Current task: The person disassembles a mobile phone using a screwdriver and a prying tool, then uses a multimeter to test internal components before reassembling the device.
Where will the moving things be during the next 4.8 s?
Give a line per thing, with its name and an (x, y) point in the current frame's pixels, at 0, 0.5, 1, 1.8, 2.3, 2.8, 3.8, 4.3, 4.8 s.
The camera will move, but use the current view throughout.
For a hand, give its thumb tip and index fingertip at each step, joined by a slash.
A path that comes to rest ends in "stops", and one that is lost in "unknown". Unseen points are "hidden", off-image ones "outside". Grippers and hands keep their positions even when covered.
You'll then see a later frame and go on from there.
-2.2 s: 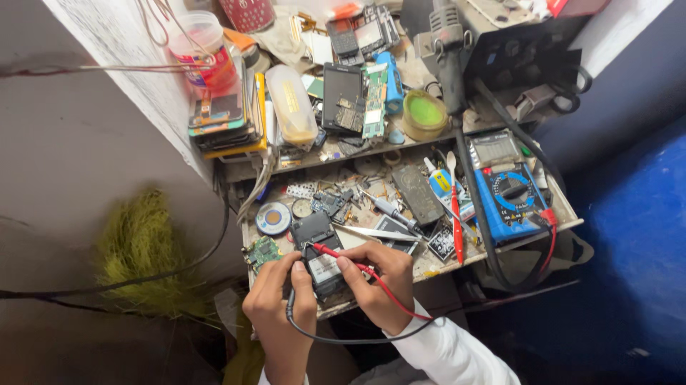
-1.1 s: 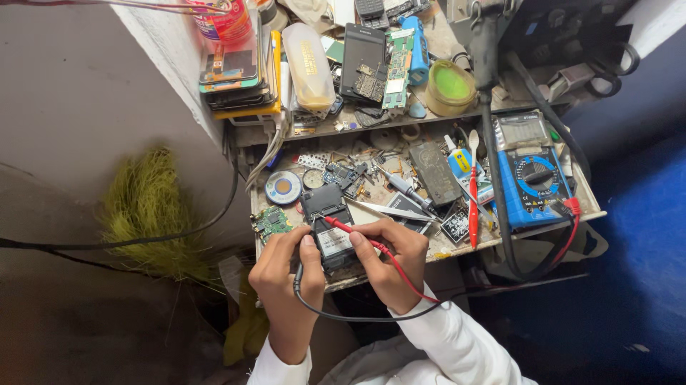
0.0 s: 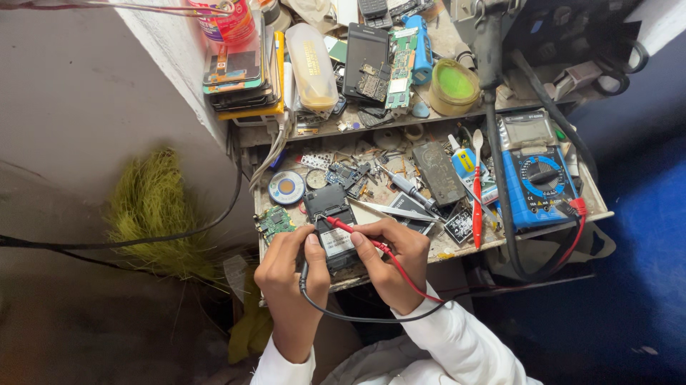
red multimeter probe: (357, 232) (356, 233) (357, 234) (356, 233) (356, 234) (355, 234) (356, 233) (356, 234) (373, 213)
right hand: (357, 235)/(359, 230) (356, 234)/(358, 229) (356, 234)/(358, 230) (355, 234)/(357, 230) (356, 235)/(356, 230) (354, 235)/(356, 231) (355, 236)/(356, 231) (356, 237)/(356, 231) (372, 228)/(376, 217)

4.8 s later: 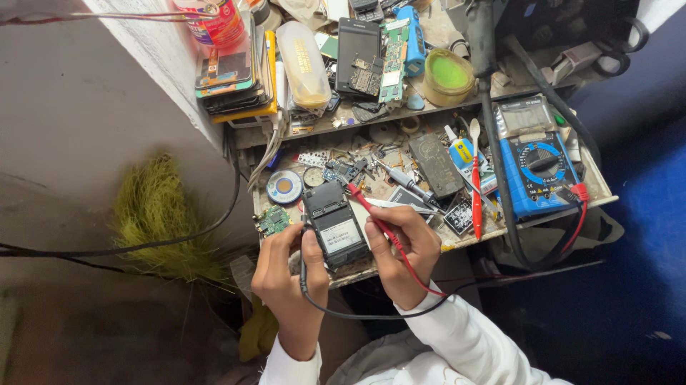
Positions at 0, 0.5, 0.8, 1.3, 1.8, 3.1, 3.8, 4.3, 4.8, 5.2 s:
black phone without back cover: (336, 224) (336, 224) (336, 224) (336, 224) (332, 204) (331, 203) (323, 295) (325, 222) (304, 240) (304, 244)
gray precision screwdriver: (405, 180) (405, 180) (405, 180) (405, 180) (405, 180) (410, 157) (461, 238) (449, 217) (430, 217) (423, 219)
red multimeter probe: (370, 209) (375, 222) (454, 277) hidden hidden hidden hidden hidden hidden hidden
black multimeter probe: (302, 255) (312, 262) (469, 290) hidden hidden hidden hidden hidden hidden hidden
left hand: (308, 234)/(301, 225) (322, 240)/(312, 232) (463, 315)/(473, 285) (554, 384)/(556, 362) (378, 235)/(338, 221) (326, 218)/(279, 185) (307, 335)/(296, 262) (274, 259)/(301, 200) (258, 267)/(276, 215) (256, 269)/(274, 219)
right hand: (370, 223)/(373, 212) (384, 241)/(382, 225) (475, 318)/(466, 277) (593, 338)/(562, 328) (587, 311)/(565, 306) (421, 174)/(419, 156) (464, 250)/(455, 226) (444, 227)/(440, 209) (423, 220)/(420, 210) (396, 220)/(438, 187)

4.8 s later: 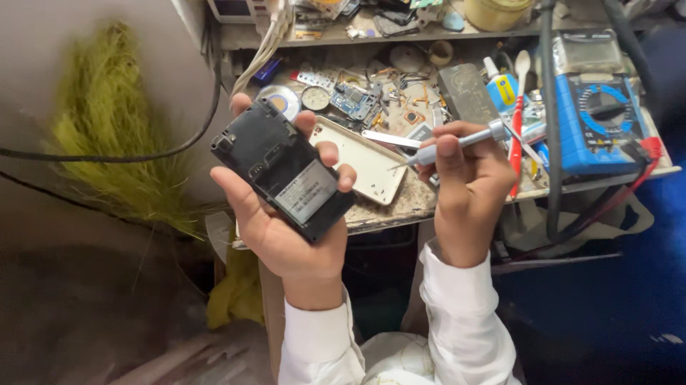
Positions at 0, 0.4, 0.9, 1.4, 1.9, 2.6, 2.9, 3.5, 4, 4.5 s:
black phone without back cover: (283, 171) (281, 175) (272, 186) (275, 182) (366, 180) (437, 202) (444, 213) (433, 212) (406, 200) (400, 193)
gray precision screwdriver: (450, 147) (436, 146) (432, 145) (436, 142) (498, 192) (592, 226) (599, 231) (618, 227) (512, 147) (488, 147)
left hand: (208, 171)/(244, 108) (207, 178)/(242, 120) (206, 182)/(242, 127) (209, 173)/(250, 121) (284, 153)/(349, 102) (411, 199)/(448, 129) (441, 215)/(456, 136) (423, 182)/(434, 114) (397, 155)/(402, 148) (394, 149)/(400, 150)
right hand: (445, 140)/(437, 136) (407, 141)/(468, 104) (410, 137)/(466, 104) (416, 139)/(479, 106) (477, 207)/(523, 173) (586, 257)/(626, 218) (605, 257)/(679, 223) (582, 222)/outside (490, 155)/(606, 103) (466, 157)/(573, 93)

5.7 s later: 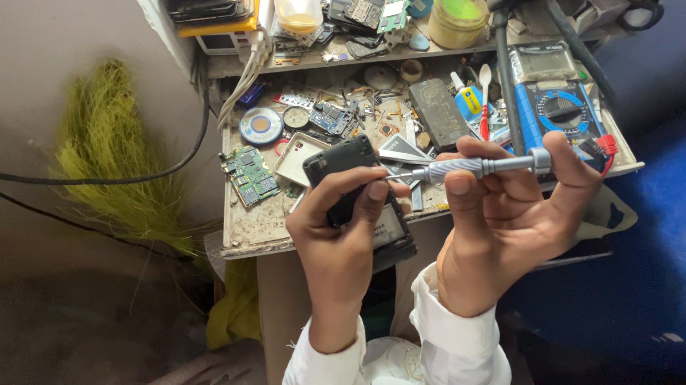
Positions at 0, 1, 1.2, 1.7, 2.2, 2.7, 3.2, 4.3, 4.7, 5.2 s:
black phone without back cover: (362, 205) (357, 213) (358, 211) (391, 227) (396, 224) (392, 216) (359, 214) (332, 213) stops
gray precision screwdriver: (469, 168) (501, 170) (500, 178) (490, 195) (491, 195) (485, 186) (435, 169) (383, 158) (382, 161) (370, 168)
left hand: (385, 183)/(384, 174) (286, 183)/(339, 148) (291, 178)/(347, 127) (353, 187)/(400, 139) (367, 189)/(401, 135) (387, 180)/(401, 136) (346, 171)/(361, 124) (310, 164)/(327, 121) stops
right hand: (450, 169)/(545, 144) (460, 176)/(593, 158) (464, 187)/(596, 165) (452, 201)/(585, 197) (458, 197)/(584, 197) (468, 197)/(502, 178) (412, 191)/(426, 156) (353, 168)/(361, 144) (362, 175)/(366, 155) (352, 185)/(352, 159)

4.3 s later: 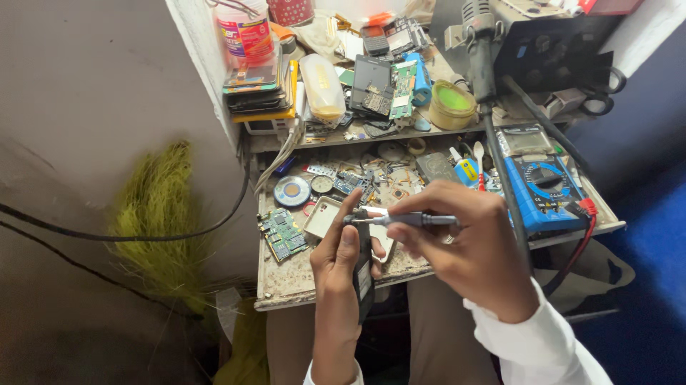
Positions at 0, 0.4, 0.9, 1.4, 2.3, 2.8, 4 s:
gray precision screwdriver: (407, 219) (405, 222) (399, 226) (396, 226) (392, 222) (378, 222) (391, 190)
left hand: (347, 225)/(356, 192) (349, 225)/(357, 193) (347, 227)/(357, 194) (341, 227)/(350, 193) (346, 227)/(360, 195) (321, 227)/(341, 189) (330, 215)/(351, 183)
right hand: (385, 227)/(389, 209) (391, 232)/(392, 218) (385, 240)/(385, 220) (375, 209)/(377, 216) (377, 218)/(396, 219) (376, 241)/(386, 225) (384, 212)/(386, 192)

